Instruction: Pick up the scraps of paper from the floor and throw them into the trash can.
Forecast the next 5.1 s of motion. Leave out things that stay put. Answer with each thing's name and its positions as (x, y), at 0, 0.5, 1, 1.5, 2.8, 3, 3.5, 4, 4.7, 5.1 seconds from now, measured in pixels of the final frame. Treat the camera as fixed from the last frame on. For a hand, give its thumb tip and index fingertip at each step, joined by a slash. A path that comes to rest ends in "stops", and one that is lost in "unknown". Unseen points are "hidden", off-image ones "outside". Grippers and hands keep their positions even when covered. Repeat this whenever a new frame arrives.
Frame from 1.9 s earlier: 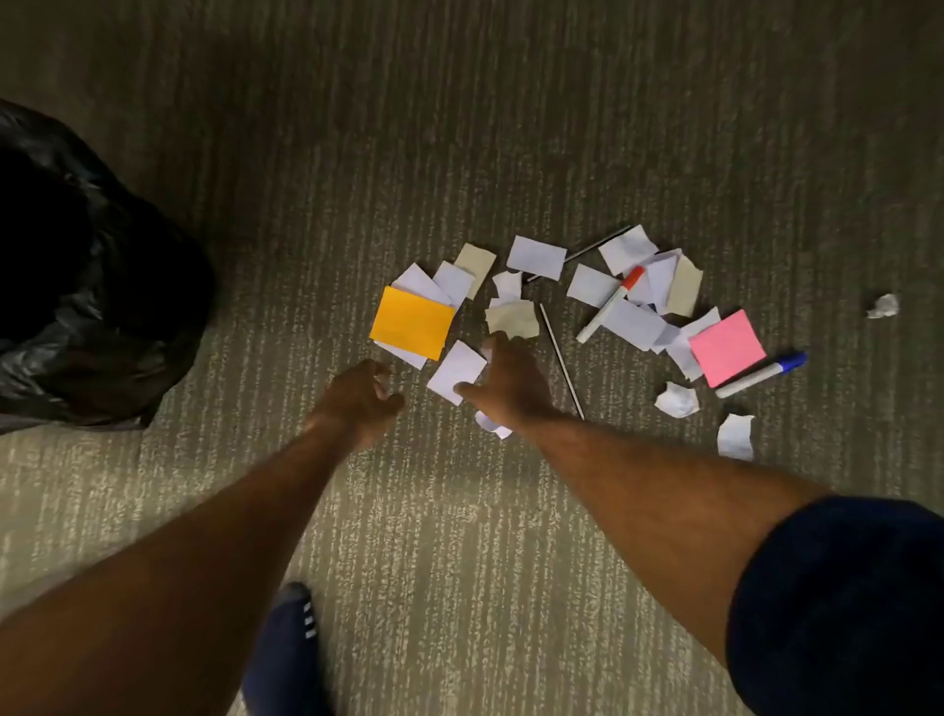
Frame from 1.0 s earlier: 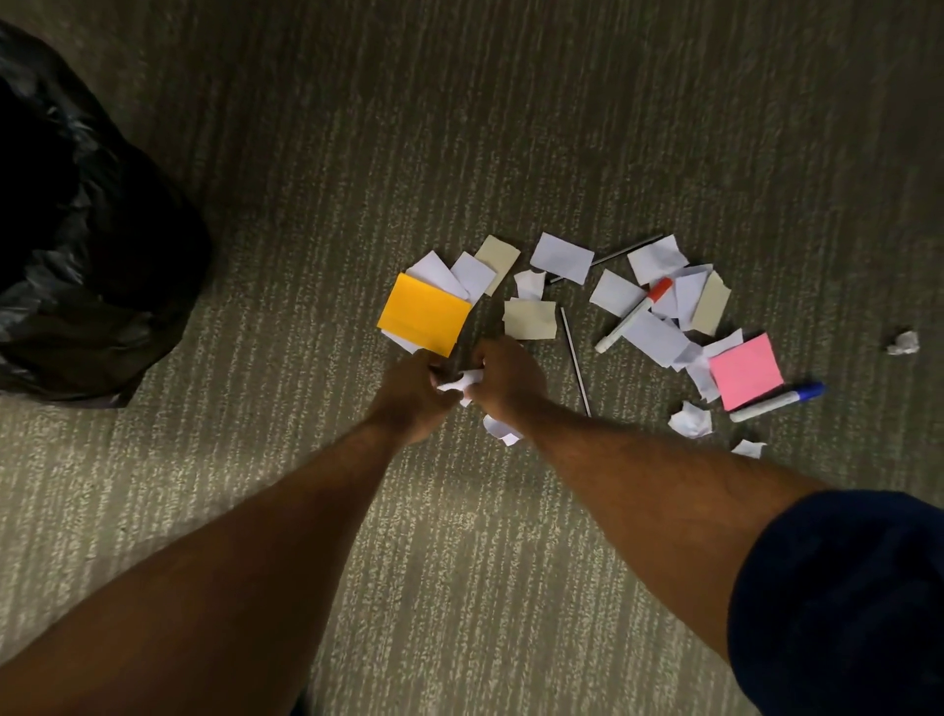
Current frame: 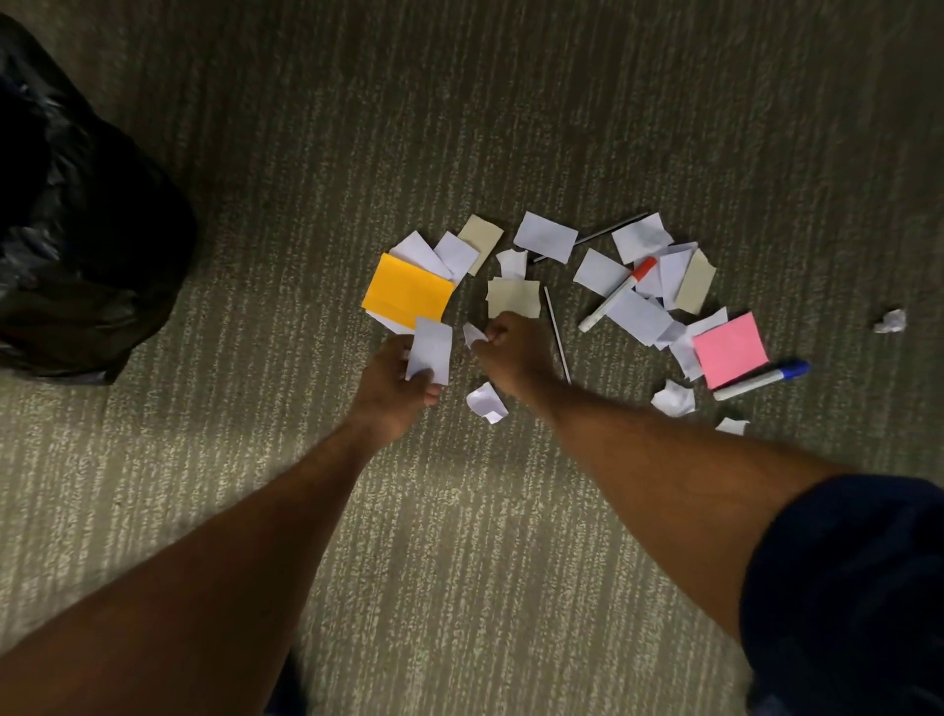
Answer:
white paper square: (429, 350) (460, 346) (429, 381) (399, 383) (429, 342) (427, 346) (439, 329) (263, 253) hidden hidden
small torn white scrap: (475, 335) (444, 346) hidden hidden hidden hidden hidden hidden hidden hidden
small crumpled white scrap: (487, 403) (487, 403) (487, 403) (486, 389) (439, 350) (437, 354) (441, 320) hidden hidden hidden
torn beige paper scrap: (513, 298) (513, 298) (513, 298) (513, 298) (502, 298) (504, 299) (477, 278) (285, 199) hidden hidden
left hand: (425, 373)/(423, 350) (456, 361)/(463, 343) (444, 350)/(447, 341) (409, 352)/(406, 339) (456, 322)/(449, 299) (456, 324)/(447, 303) (447, 280)/(454, 276) (243, 179)/(290, 190) outside (126, 221)/(122, 210)
right hand: (468, 339)/(486, 346) (445, 360)/(445, 353) (448, 389)/(459, 371) (480, 397)/(485, 377) (495, 323)/(504, 255) (496, 322)/(505, 280) (452, 295)/(460, 291) (247, 227)/(265, 163) outside (315, 284)/(310, 253)

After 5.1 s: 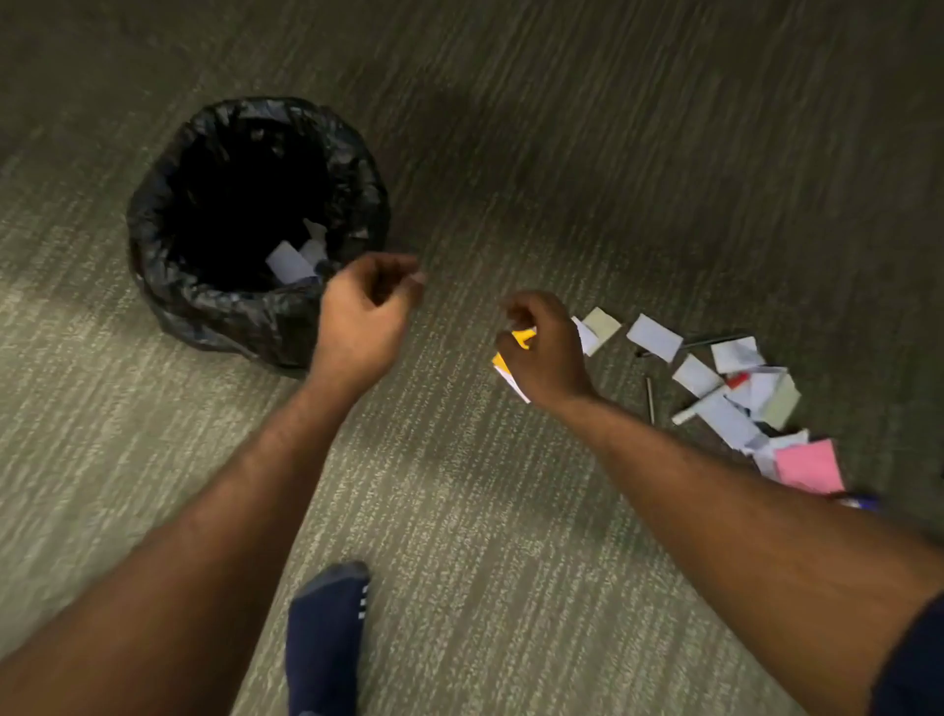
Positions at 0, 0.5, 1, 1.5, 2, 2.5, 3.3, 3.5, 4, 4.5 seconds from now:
orange sticky note pad: (518, 347) (518, 347) (541, 360) (621, 377) (634, 387) stops
bunch of white paper squares: (584, 337) (584, 337) (584, 337) (584, 337) (584, 337) (569, 346) (572, 346) (570, 345) (545, 349) (542, 357)
left hand: (422, 275)/(420, 267) (503, 381)/(506, 370) (501, 404)/(501, 397) (514, 394)/(513, 384) (526, 384)/(515, 374) (551, 389)/(495, 342) (566, 338)/(555, 330) (584, 332)/(568, 330) (547, 332)/(537, 335) (548, 342)/(536, 340)
right hand: (504, 340)/(503, 317) (578, 394)/(586, 389) (540, 388)/(568, 360) (611, 400)/(621, 404) (633, 398)/(654, 386) (560, 360)/(593, 329) (559, 358)/(563, 349) (551, 357)/(549, 342) (581, 338)/(603, 322) (577, 330)/(599, 309)

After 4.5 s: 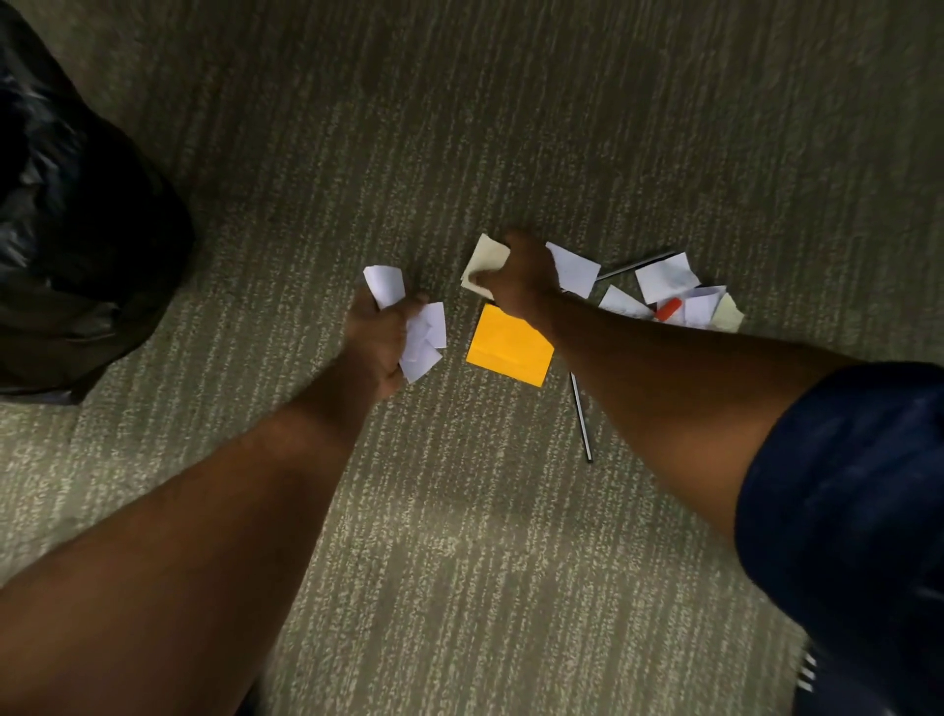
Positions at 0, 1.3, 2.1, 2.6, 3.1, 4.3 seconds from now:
bunch of white paper squares: (409, 320) (503, 299) (190, 150) outside outside hidden
beige paper rectangle: (485, 264) hidden (295, 198) outside hidden hidden
white paper rectangle: (574, 270) (572, 240) (225, 73) outside hidden hidden
creased white paper scrap: hidden (766, 508) hidden hidden hidden (813, 521)
left hand: (424, 298)/(415, 296) (517, 279)/(503, 273) (246, 129)/(233, 72) outside outside (687, 447)/(657, 411)
right hand: (467, 276)/(494, 245) (577, 252)/(573, 246) (247, 126)/(231, 132) outside (66, 208)/(105, 145) (762, 522)/(775, 484)

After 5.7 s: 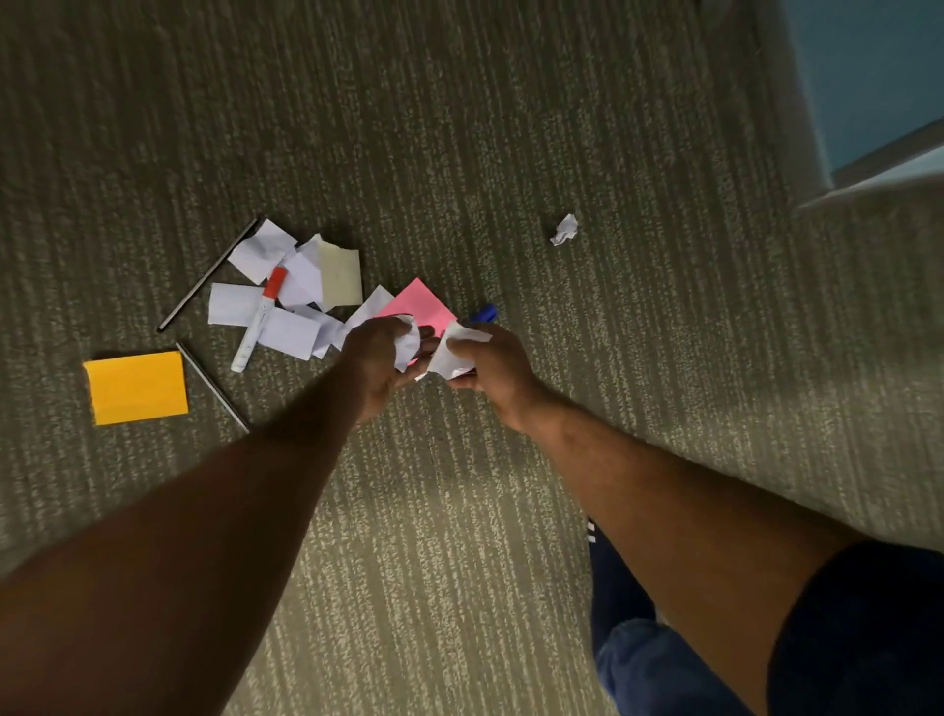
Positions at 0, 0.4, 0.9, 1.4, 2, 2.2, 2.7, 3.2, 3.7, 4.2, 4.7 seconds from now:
creased white paper scrap: (454, 351) (452, 303) (431, 282) (420, 294) (373, 362) (340, 361) (283, 387) (277, 398) (251, 389) (225, 389) (225, 400)
crumpled white paper scrap: (406, 341) (449, 335) hidden hidden hidden hidden hidden hidden hidden hidden hidden
tiny crumpled paper ball: (565, 229) (565, 229) (565, 229) (531, 264) (391, 343) hidden hidden hidden hidden hidden hidden
large white paper scrap: (366, 312) (366, 312) (366, 312) (366, 312) (366, 312) (366, 312) (354, 333) (357, 345) (346, 299) (341, 353) (343, 365)
left hand: (413, 327)/(422, 323) (469, 297)/(475, 296) (445, 280)/(444, 265) (435, 288)/(431, 274) (379, 311)/(395, 314) (373, 350)/(377, 331) (311, 373)/(303, 352) (301, 386)/(299, 363) (276, 374)/(266, 348) (250, 374)/(239, 349) (243, 390)/(242, 359)
right hand: (450, 346)/(445, 333) (448, 326)/(467, 300) (531, 248)/(548, 199) (536, 267)/(521, 253) (375, 349)/(380, 334) (345, 390)/(353, 338) (356, 357)/(370, 278) (367, 330)/(368, 322) (364, 301)/(362, 287) (291, 322)/(333, 325) (292, 341)/(328, 312)

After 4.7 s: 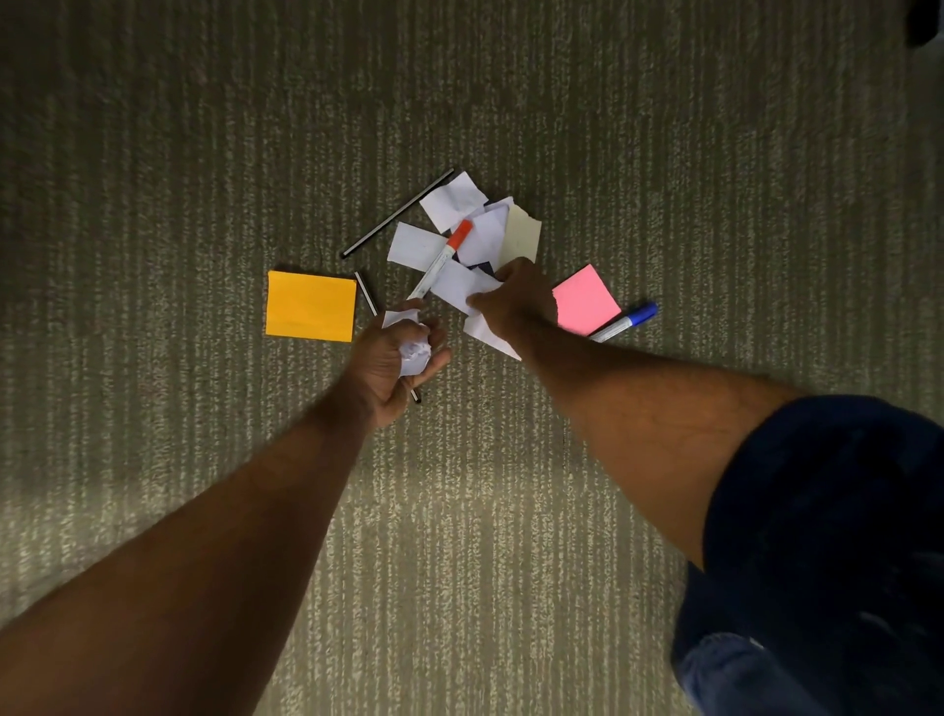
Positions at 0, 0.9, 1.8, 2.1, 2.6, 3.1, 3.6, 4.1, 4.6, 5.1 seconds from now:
large white paper scrap: (491, 331) (411, 364) outside outside outside outside outside hidden hidden hidden
overlapping white paper pieces: (462, 286) (363, 312) hidden hidden hidden hidden hidden hidden hidden hidden
left hand: (428, 332)/(429, 303) (339, 267)/(383, 281) outside outside outside outside outside (257, 363)/(228, 329) (386, 330)/(360, 309) (448, 269)/(426, 246)
right hand: (465, 296)/(498, 276) (383, 316)/(384, 318) outside outside outside outside (21, 296)/(33, 245) (380, 345)/(386, 312) (506, 317)/(517, 289) (500, 255)/(525, 215)

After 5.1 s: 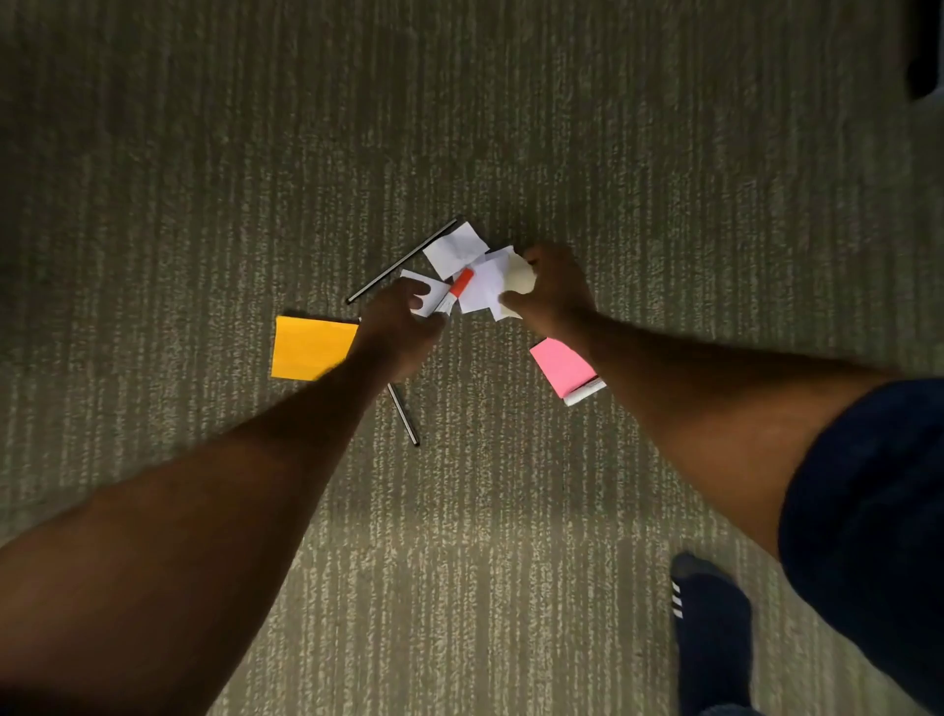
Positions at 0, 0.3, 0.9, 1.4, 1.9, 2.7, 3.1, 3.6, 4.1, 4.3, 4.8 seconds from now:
beige paper scrap: (519, 275) (506, 281) (499, 328) (439, 352) (364, 332) (367, 320) (398, 307) hidden hidden hidden hidden
white paper piece: (499, 282) (489, 279) (514, 293) (451, 312) (369, 302) (375, 306) (378, 309) (384, 308) (331, 333) (320, 330) (323, 322)
torn white paper piece: (475, 294) (475, 294) (475, 294) (475, 294) (479, 284) (495, 284) (467, 293) (419, 333) (365, 370) (354, 368) (359, 362)
creased white paper square: (456, 250) (456, 250) (456, 250) (456, 250) (456, 250) (486, 229) (501, 237) (501, 237) (493, 234) (487, 239) (429, 262)
left hand: (447, 317)/(427, 294) (447, 321)/(430, 297) (460, 304)/(445, 289) (453, 300)/(458, 302) (358, 302)/(348, 274) (383, 256)/(382, 283) (389, 275)/(421, 286) (420, 308)/(441, 310) (353, 339)/(368, 321) (343, 340)/(358, 324) (348, 332)/(360, 315)
right hand: (500, 302)/(525, 263) (475, 316)/(512, 250) (507, 310)/(515, 305) (423, 331)/(433, 309) (466, 295)/(494, 244) (496, 297)/(496, 286) (470, 305)/(469, 286) (403, 342)/(408, 318) (480, 256)/(498, 205) (477, 258)/(488, 224) (441, 278)/(433, 262)

